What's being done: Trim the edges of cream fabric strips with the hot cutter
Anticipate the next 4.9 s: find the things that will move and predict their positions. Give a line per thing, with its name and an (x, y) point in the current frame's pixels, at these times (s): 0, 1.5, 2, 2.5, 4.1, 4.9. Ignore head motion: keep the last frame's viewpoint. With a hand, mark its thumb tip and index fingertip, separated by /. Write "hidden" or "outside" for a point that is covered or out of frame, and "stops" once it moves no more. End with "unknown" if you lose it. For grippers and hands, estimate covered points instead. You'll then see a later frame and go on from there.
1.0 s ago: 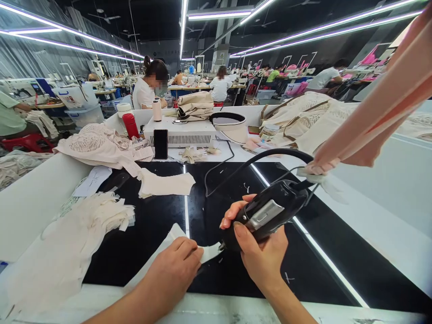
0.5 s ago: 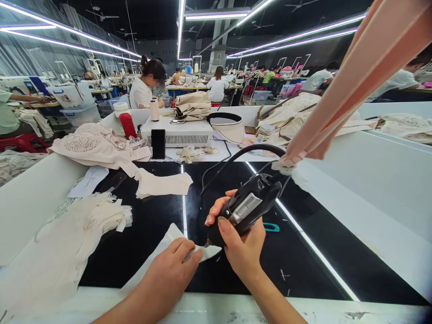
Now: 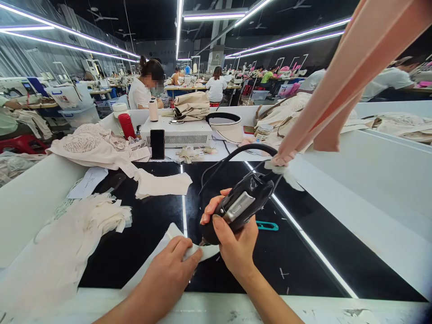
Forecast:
black handheld hot cutter: (239, 205) (224, 195) (240, 193) stops
cream fabric strip: (167, 249) hidden (201, 267) (190, 262) (189, 253) (168, 246)
right hand: (209, 211)/(221, 197) (194, 216)/(225, 183) (220, 260)/(223, 248) (223, 252)/(216, 249) (219, 251)/(212, 252) unknown

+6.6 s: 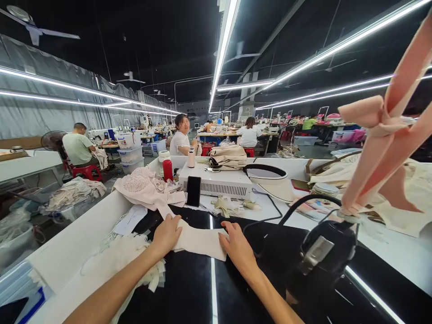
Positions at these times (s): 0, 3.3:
left hand: (178, 227)/(180, 217) (171, 321)/(175, 297)
right hand: (222, 233)/(219, 226) outside

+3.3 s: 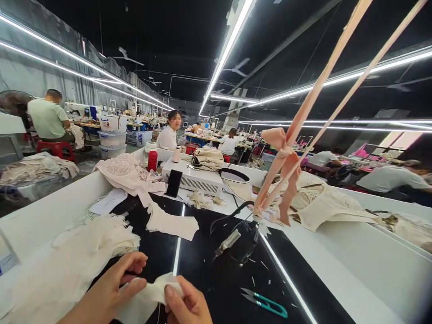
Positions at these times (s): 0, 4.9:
cream fabric strip: (147, 295) (152, 279)
left hand: (145, 276)/(148, 263) (164, 310)/(178, 295)

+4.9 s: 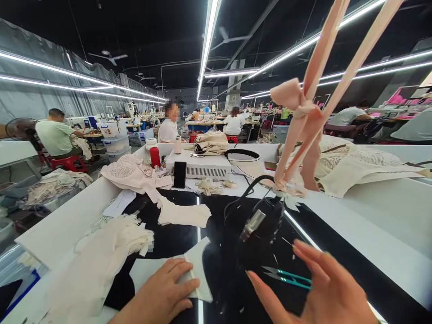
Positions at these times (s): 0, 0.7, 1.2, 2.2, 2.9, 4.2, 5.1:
black handheld hot cutter: (261, 225) (256, 237) (263, 265) (257, 258) (260, 259) (260, 255) (262, 266)
left hand: (188, 298)/(199, 282) (206, 306)/(207, 296) (209, 295)/(211, 301) (210, 289)/(213, 289) (207, 299)/(216, 301) (207, 299)/(215, 299) (200, 310)/(209, 306)

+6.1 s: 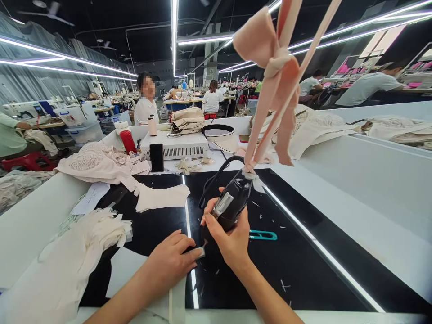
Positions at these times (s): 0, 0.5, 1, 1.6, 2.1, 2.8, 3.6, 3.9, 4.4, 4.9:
black handheld hot cutter: (229, 203) (228, 202) (227, 203) (230, 207) (232, 211) (233, 207) (229, 204) (228, 206) (227, 205) (225, 215)
left hand: (191, 261)/(202, 253) (189, 259)/(200, 251) (190, 259)/(200, 251) (190, 258)/(200, 251) (190, 262)/(196, 255) (184, 265)/(191, 259) stops
right hand: (205, 209)/(217, 203) (204, 208)/(216, 204) (204, 209)/(214, 203) (205, 213)/(216, 208) (208, 214)/(218, 204) (205, 212)/(220, 194) (200, 210)/(214, 195) (201, 211)/(217, 196) (202, 210)/(216, 196) (198, 220)/(212, 200)

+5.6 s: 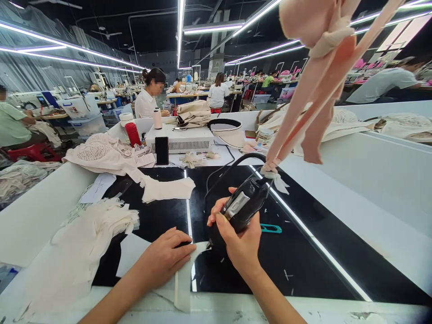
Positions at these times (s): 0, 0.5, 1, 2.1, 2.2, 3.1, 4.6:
black handheld hot cutter: (242, 206) (244, 215) (247, 229) (231, 212) (230, 212) (221, 207) (220, 199)
cream fabric strip: (147, 250) (154, 251) (159, 250) stops
left hand: (187, 253)/(197, 248) (169, 264)/(185, 263) (173, 259)/(187, 256) (202, 318)/(200, 264) (202, 318)/(200, 264) (192, 307)/(198, 268) (197, 310)/(198, 267)
right hand: (215, 209)/(229, 192) (214, 217)/(230, 205) (213, 230)/(230, 213) (201, 215)/(217, 198) (200, 217)/(216, 199) (194, 210)/(211, 199) (192, 206)/(207, 196)

